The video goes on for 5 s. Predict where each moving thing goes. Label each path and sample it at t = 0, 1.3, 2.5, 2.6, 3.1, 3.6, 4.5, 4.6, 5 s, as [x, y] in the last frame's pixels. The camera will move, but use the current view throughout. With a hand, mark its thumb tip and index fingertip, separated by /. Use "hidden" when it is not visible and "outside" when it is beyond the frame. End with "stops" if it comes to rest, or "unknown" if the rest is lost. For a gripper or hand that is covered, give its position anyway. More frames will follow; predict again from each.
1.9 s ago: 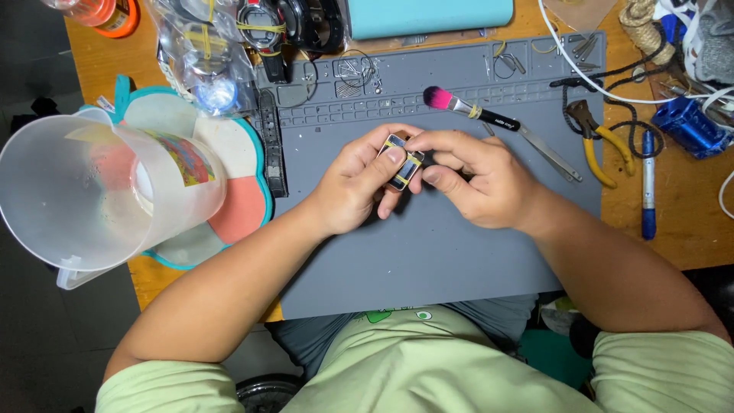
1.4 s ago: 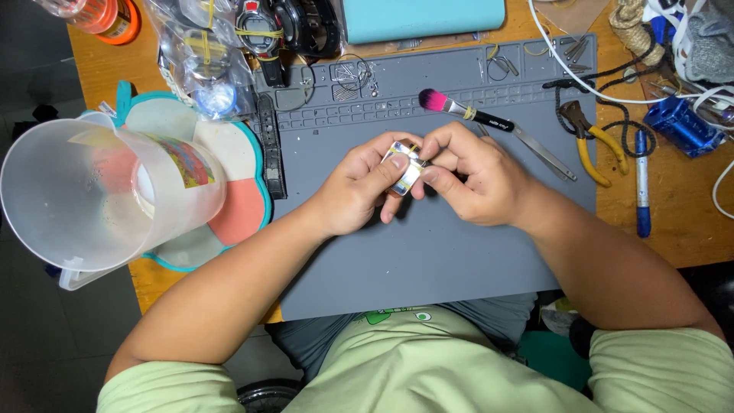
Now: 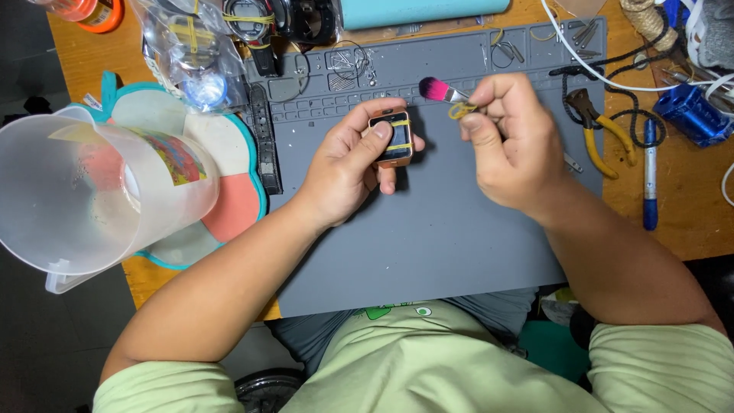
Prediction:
rose-gold smartwatch body: [392, 139] [368, 150] [373, 155] [371, 150] [386, 149] [390, 129] [400, 120] [398, 117] [405, 123]
square watch screen with white backing: [392, 137] hidden [370, 157] [366, 154] [385, 152] [391, 133] [402, 123] [399, 121] [407, 126]
black precision screwdriver: [500, 128] [461, 164] [458, 170] [458, 170] [458, 170] [458, 170] [455, 167] [462, 158] [463, 144]
yellow rubber band: [461, 110] [399, 135] [434, 121] [457, 88] [460, 41] stops
yellow rubber band: [395, 149] hidden hidden hidden [385, 165] [392, 145] [404, 135] [402, 133] [413, 136]
yellow rubber band: [395, 123] [358, 146] [370, 155] [367, 150] [391, 143] [389, 122] [399, 113] [397, 109] [401, 115]
pink-bristled makeup brush: [464, 102] [464, 102] [464, 102] [464, 102] [464, 102] [471, 106] [513, 116] stops
left hand: [386, 127]/[402, 107] [392, 136]/[394, 139] [406, 145]/[404, 133] [406, 146]/[403, 133] [381, 128]/[407, 112] [369, 136]/[391, 79] [386, 129]/[389, 71] [381, 129]/[391, 75] [387, 137]/[396, 89]
right hand: [473, 113]/[477, 104] [443, 150]/[434, 146] [442, 113]/[430, 112] [472, 75]/[460, 72] [461, 65]/[455, 52] [484, 115]/[474, 94] [455, 174]/[454, 161] [464, 164]/[460, 155] [470, 151]/[450, 127]

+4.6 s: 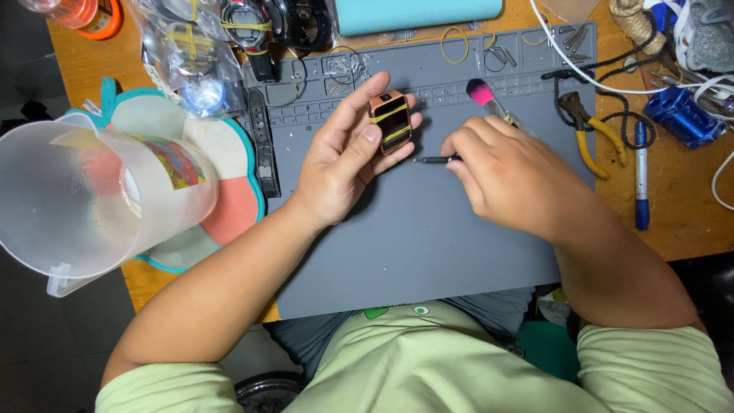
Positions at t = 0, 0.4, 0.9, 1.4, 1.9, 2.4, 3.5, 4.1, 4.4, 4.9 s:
rose-gold smartwatch body: [391, 120] [398, 126] [402, 131] [400, 131] [402, 134] [404, 136] [403, 163] [406, 167] [411, 168] [412, 170]
square watch screen with white backing: [392, 124] [400, 129] [404, 133] [402, 133] [403, 136] [406, 138] [404, 168] [407, 170] [414, 174] [412, 174]
black precision screwdriver: [452, 159] [450, 146] [442, 139] [433, 142] [432, 146] [439, 149] [451, 179] [450, 169] [455, 159] [455, 156]
yellow rubber band: [396, 135] [406, 138] [410, 146] [407, 147] [409, 150] [412, 151] [403, 162] [410, 167] [418, 162] [419, 164]
yellow rubber band: [390, 112] [395, 118] [401, 126] [398, 125] [399, 128] [403, 130] [389, 178] stops
left hand: [375, 132]/[384, 79] [381, 140]/[389, 93] [389, 153]/[396, 94] [386, 151]/[393, 93] [386, 152]/[397, 98] [391, 156]/[402, 101] [403, 166]/[421, 129] [407, 168]/[424, 137] [410, 168]/[432, 141] [407, 167]/[432, 144]
right hand: [457, 166]/[453, 157] [462, 153]/[442, 130] [449, 151]/[432, 132] [445, 154]/[431, 135] [445, 154]/[430, 135] [444, 153]/[431, 133] [422, 172]/[428, 161] [428, 165]/[432, 164] [435, 160]/[443, 158] [436, 157]/[445, 155]

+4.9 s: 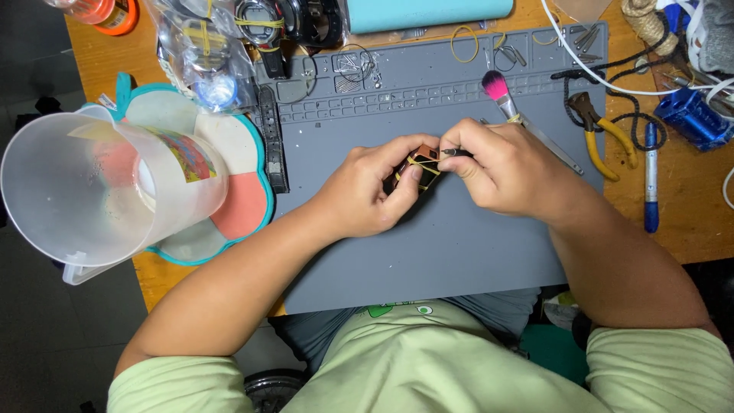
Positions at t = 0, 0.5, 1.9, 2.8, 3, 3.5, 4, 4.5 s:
rose-gold smartwatch body: [419, 169] [419, 180] [402, 135] [403, 131] [397, 132] [407, 145] [405, 141] [394, 126]
square watch screen with white backing: [419, 173] [416, 181] [401, 137] [404, 132] [396, 134] stops
black precision screwdriver: [461, 153] [465, 150] [494, 68] [463, 155] [461, 161] [465, 163] [469, 169] [465, 160]
yellow rubber band: [425, 163] [440, 157] [456, 68] [432, 59] stops
yellow rubber band: [400, 177] [417, 179] [401, 152] [415, 129] [403, 128] [413, 152] [416, 138] [394, 123]
left hand: [414, 166]/[438, 144] [415, 171]/[448, 152] [389, 129]/[410, 100] [405, 143]/[398, 111] [402, 144]/[378, 125] [399, 157]/[420, 128] [418, 163]/[392, 98] [371, 117]/[396, 82]
right hand: [442, 156]/[452, 155] [451, 155]/[457, 151] [470, 60]/[471, 57] [442, 147]/[440, 132] [439, 150]/[435, 135] [443, 156]/[447, 147] [442, 150]/[442, 145] [458, 145]/[441, 133]

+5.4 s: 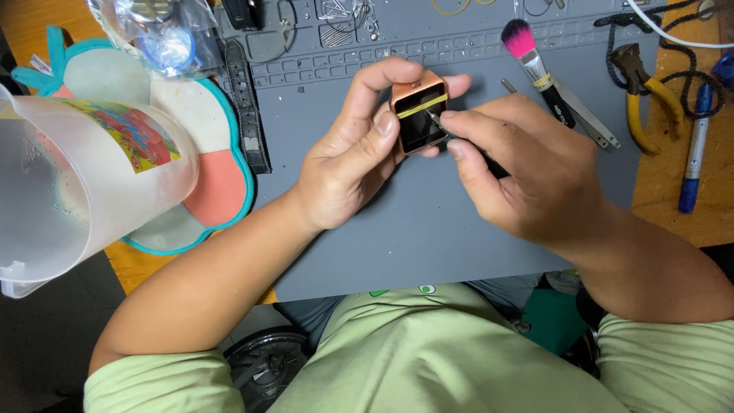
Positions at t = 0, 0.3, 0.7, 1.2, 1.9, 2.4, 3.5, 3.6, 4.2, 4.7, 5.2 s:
rose-gold smartwatch body: [420, 114] [421, 115] [422, 118] [424, 121] [422, 114] [420, 112] [426, 118] [425, 118] [414, 126] [426, 148] [431, 151]
square watch screen with white backing: [421, 118] [422, 120] [424, 121] [426, 126] [424, 117] [422, 116] [428, 122] [427, 122] [414, 132] [427, 151] [432, 154]
black precision screwdriver: [489, 161] [489, 162] [491, 163] [492, 162] [493, 137] [488, 156] [497, 161] [496, 161] [480, 164] [480, 171] [489, 166]
yellow rubber band: [421, 106] [424, 107] [426, 109] [426, 113] [422, 102] [422, 105] [427, 112] [426, 113] [414, 135] [424, 153] [431, 157]
left hand: [392, 122]/[418, 77] [393, 126]/[418, 81] [396, 127]/[419, 83] [397, 132]/[420, 86] [394, 121]/[415, 74] [394, 127]/[420, 59] [402, 136]/[427, 69] [400, 136]/[426, 69] [423, 147]/[429, 96] [426, 157]/[447, 114] [426, 162]/[452, 127]
right hand: [460, 135]/[452, 120] [460, 135]/[452, 120] [461, 133]/[452, 122] [462, 132]/[453, 120] [495, 147]/[457, 96] [438, 147]/[462, 126] [453, 136]/[461, 126] [456, 136]/[463, 126] [440, 140]/[440, 121] [447, 155]/[458, 154] [454, 155]/[465, 158]

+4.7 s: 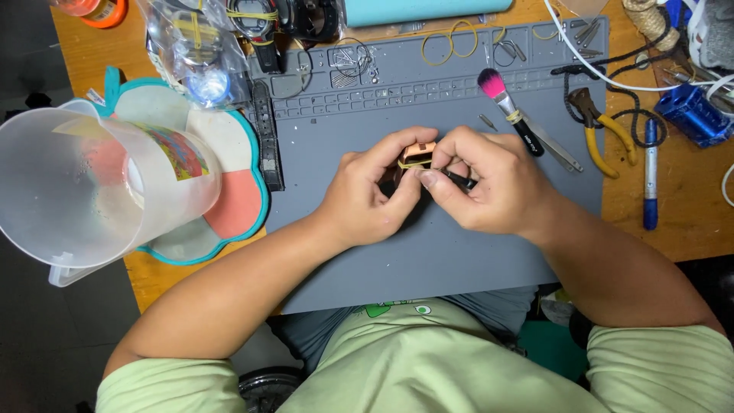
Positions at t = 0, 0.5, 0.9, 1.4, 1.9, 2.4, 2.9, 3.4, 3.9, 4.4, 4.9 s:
rose-gold smartwatch body: [415, 161] [419, 162] [422, 168] [425, 180] [423, 189] [408, 155] [412, 159] [412, 158] [409, 131] [415, 135] [392, 124]
square watch screen with white backing: [416, 163] [420, 164] [423, 170] [425, 187] [418, 192] [405, 157] [407, 160] [408, 159] [408, 133] [413, 140] [393, 127]
black precision screwdriver: [460, 180] [468, 177] [472, 175] [481, 176] [497, 163] [503, 142] [518, 136] [558, 85] [522, 92] [489, 135] [464, 167]
yellow rubber band: [414, 164] [419, 166] [420, 171] [428, 178] [442, 168] [440, 139] [443, 150] [501, 50] [450, 42] stops
left hand: [416, 169]/[432, 133] [415, 172]/[435, 143] [420, 170]/[442, 149] [420, 178]/[444, 160] [421, 178]/[449, 166] [407, 147]/[432, 126] [409, 150]/[437, 131] [410, 152]/[431, 133] [401, 137]/[411, 102] [408, 144]/[421, 121] [391, 135]/[387, 115]
right hand: [433, 168]/[442, 167] [439, 168]/[448, 170] [445, 163]/[454, 173] [448, 168]/[464, 178] [462, 165]/[476, 172] [464, 128]/[460, 143] [471, 133]/[476, 144] [519, 61]/[515, 60] [498, 66]/[486, 44] [426, 158]/[438, 109] [442, 183]/[453, 152]

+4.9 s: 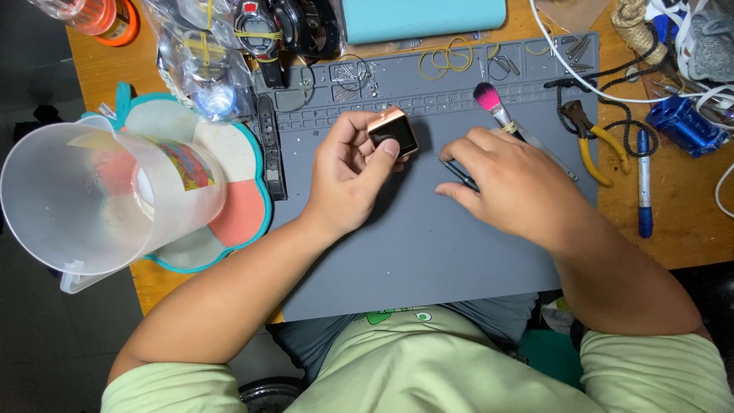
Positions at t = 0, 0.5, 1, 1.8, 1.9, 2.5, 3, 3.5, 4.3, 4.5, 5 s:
rose-gold smartwatch body: [392, 134] [406, 140] [434, 138] [419, 144] [422, 142] [462, 116] [443, 165] [421, 182] stops
black precision screwdriver: [462, 176] [495, 115] [547, 176] stops
left hand: [391, 145]/[387, 126] [404, 153]/[406, 107] [415, 163]/[417, 111] [408, 152]/[425, 122] [404, 146]/[425, 120] [402, 146]/[419, 123] [387, 134]/[401, 106] [404, 149]/[417, 119] [384, 151]/[413, 106] [384, 151]/[412, 106] [392, 146]/[413, 113]
right hand: [441, 191]/[452, 161] [498, 138]/[508, 117] [441, 145]/[445, 133] [414, 172]/[433, 135] [420, 167]/[434, 131] [488, 110]/[456, 100] [468, 154]/[443, 142] [402, 156]/[418, 142] [407, 155]/[412, 143] [410, 150]/[413, 144] [409, 158]/[425, 131]

